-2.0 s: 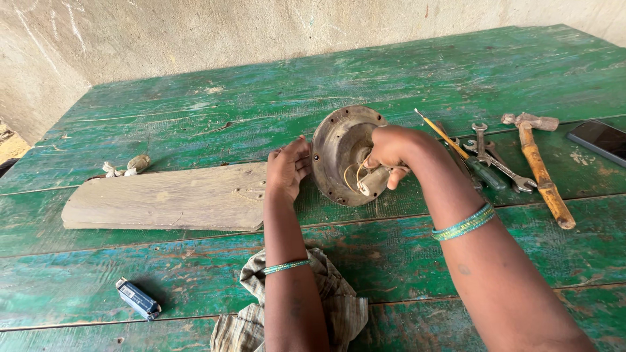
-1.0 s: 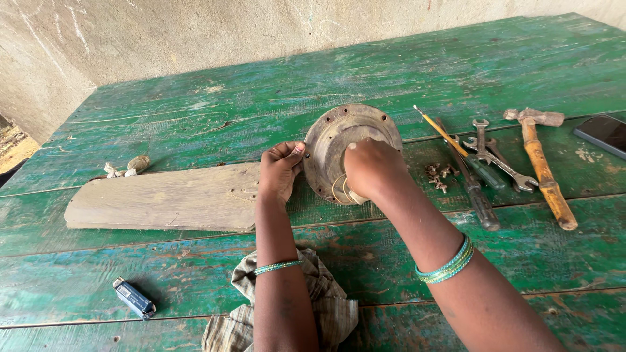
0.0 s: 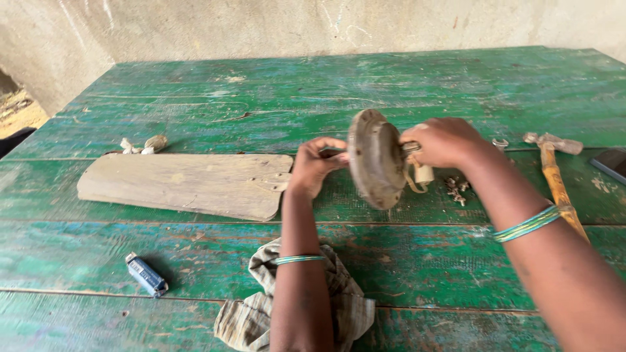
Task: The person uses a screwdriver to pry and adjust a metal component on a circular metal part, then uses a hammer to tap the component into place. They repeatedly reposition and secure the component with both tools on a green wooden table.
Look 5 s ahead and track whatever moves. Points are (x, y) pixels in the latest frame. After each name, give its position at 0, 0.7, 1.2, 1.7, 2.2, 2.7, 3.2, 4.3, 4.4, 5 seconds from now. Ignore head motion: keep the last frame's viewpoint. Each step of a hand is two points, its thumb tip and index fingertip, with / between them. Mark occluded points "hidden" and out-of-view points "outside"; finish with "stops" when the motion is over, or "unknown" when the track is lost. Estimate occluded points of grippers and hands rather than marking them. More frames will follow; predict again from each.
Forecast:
round metal fan motor housing with shaft and capacitor: (377, 158) (422, 152) (415, 147) (399, 147) (380, 153) (380, 149) (371, 147) (375, 148) (375, 149) (369, 154)
left hand: (349, 156)/(347, 148) (418, 154)/(416, 127) (412, 146)/(398, 120) (388, 140)/(383, 112) (344, 151)/(356, 122) (343, 143)/(350, 117) (337, 137)/(337, 122) (344, 136)/(336, 118) (344, 137)/(335, 120) (334, 144)/(324, 134)
right hand: (417, 160)/(401, 144) (451, 141)/(447, 136) (440, 142)/(437, 134) (435, 156)/(441, 155) (408, 174)/(413, 171) (392, 166)/(407, 160) (380, 145)/(391, 147) (382, 136)/(394, 142) (383, 140)/(397, 143) (375, 125)/(373, 116)

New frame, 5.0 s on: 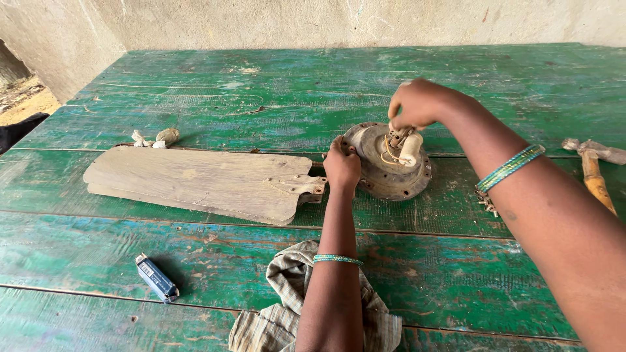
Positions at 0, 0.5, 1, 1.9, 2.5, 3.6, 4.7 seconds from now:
round metal fan motor housing with shaft and capacitor: (387, 160) (392, 165) (389, 165) (389, 182) (385, 184) (392, 184) (380, 176)
hammer with bamboo handle: (597, 186) (597, 186) (597, 186) (597, 186) (597, 186) (594, 198) (459, 166)
left hand: (350, 148)/(340, 136) (356, 155)/(343, 146) (350, 151)/(342, 145) (395, 165)/(385, 141) (386, 159)/(384, 141) (416, 140)/(400, 139) (357, 124)/(360, 132)
right hand: (396, 130)/(394, 119) (403, 133)/(402, 124) (400, 126)/(391, 129) (377, 127)/(403, 144) (371, 130)/(398, 144) (570, 191)/(597, 188) (438, 171)/(458, 174)

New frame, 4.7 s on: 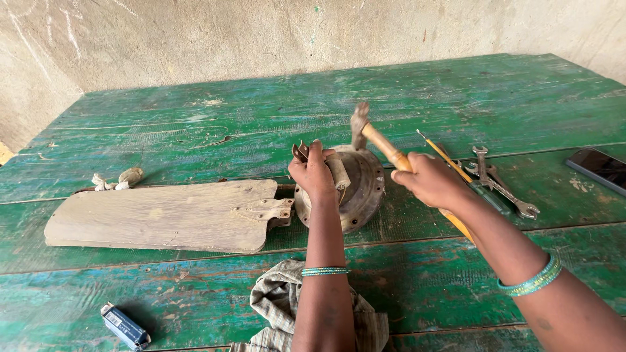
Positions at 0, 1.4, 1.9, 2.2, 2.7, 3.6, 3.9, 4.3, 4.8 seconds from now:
hammer with bamboo handle: (409, 170) (412, 180) (414, 176) (415, 176) (416, 175) (410, 169) (404, 191) (413, 195) (413, 195)
left hand: (315, 141)/(318, 148) (334, 145)/(336, 156) (338, 146)/(340, 156) (338, 146)/(338, 156) (337, 146)/(340, 152) (315, 144)/(315, 152) (313, 144)/(312, 151) (310, 142)/(309, 149) (327, 142)/(328, 149)
right hand: (393, 177)/(411, 177) (398, 184)/(410, 184) (400, 182)/(411, 179) (401, 180)/(409, 178) (403, 178)/(414, 177) (406, 183)/(414, 172) (396, 194)/(407, 191) (390, 175)/(379, 174) (397, 181)/(387, 164)

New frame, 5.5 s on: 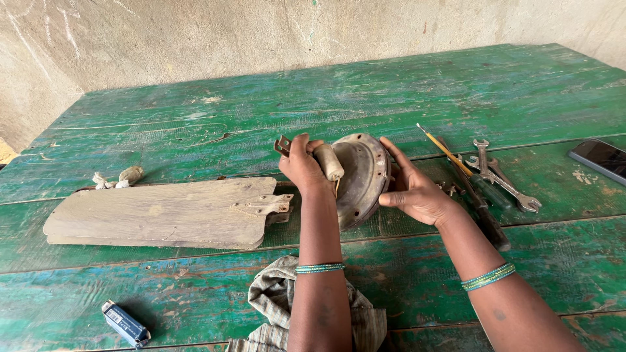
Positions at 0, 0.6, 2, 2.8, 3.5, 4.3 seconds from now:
round metal fan motor housing with shaft and capacitor: (354, 181) (346, 179) (357, 199) (354, 200) (351, 198) (362, 196)
left hand: (303, 137)/(305, 141) (292, 138)/(293, 144) (376, 149)/(369, 153) (309, 170)/(304, 174) (311, 170)/(309, 175) (311, 163)/(308, 180)
right hand: (383, 198)/(382, 138) (390, 167)/(376, 144) (391, 180)/(394, 176) (357, 170)/(357, 135) (342, 136)/(344, 145) (396, 171)/(399, 178)

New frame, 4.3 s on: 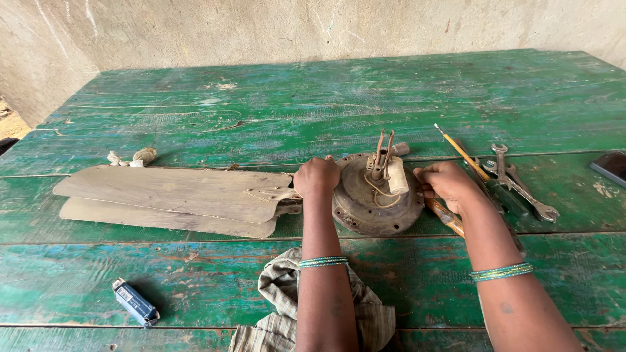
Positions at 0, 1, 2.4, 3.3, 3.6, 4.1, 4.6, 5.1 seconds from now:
round metal fan motor housing with shaft and capacitor: (377, 194) (374, 195) (372, 199) (374, 204) (375, 201) (371, 204) stops
left hand: (329, 157)/(323, 175) (326, 146)/(319, 170) (334, 141)/(323, 166) (354, 148)/(333, 170) (346, 145)/(331, 172) (342, 147)/(328, 172) (338, 145)/(327, 166) (336, 145)/(327, 170)
right hand: (414, 171)/(416, 179) (387, 161)/(380, 143) (382, 128)/(396, 156) (380, 130)/(396, 158) (379, 133)/(398, 160) (380, 141)/(397, 166) (389, 131)/(398, 157) (350, 176)/(363, 170)

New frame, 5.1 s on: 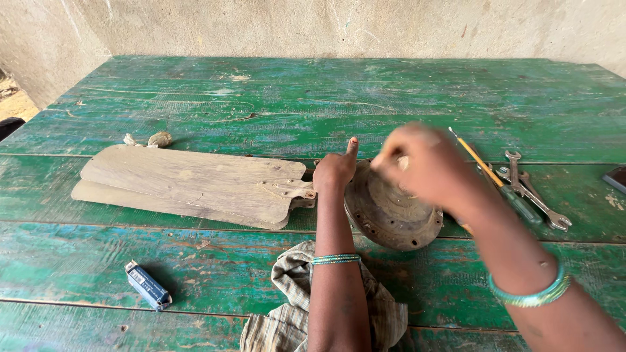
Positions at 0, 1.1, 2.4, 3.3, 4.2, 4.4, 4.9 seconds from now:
round metal fan motor housing with shaft and capacitor: (393, 202) (391, 201) (383, 170) (419, 182) (417, 192) (414, 192) (406, 178)
left hand: (355, 139)/(343, 164) (358, 146)/(348, 159) (391, 125)/(377, 125) (442, 145)/(445, 132) (454, 184)/(456, 153) (453, 182)/(459, 156) (432, 156)/(434, 141)
right hand: (376, 169)/(389, 164) (366, 195)/(369, 166) (462, 161)/(461, 168) (450, 150)/(443, 127) (460, 166)/(450, 146) (453, 160)/(440, 142) (432, 138)/(422, 128)

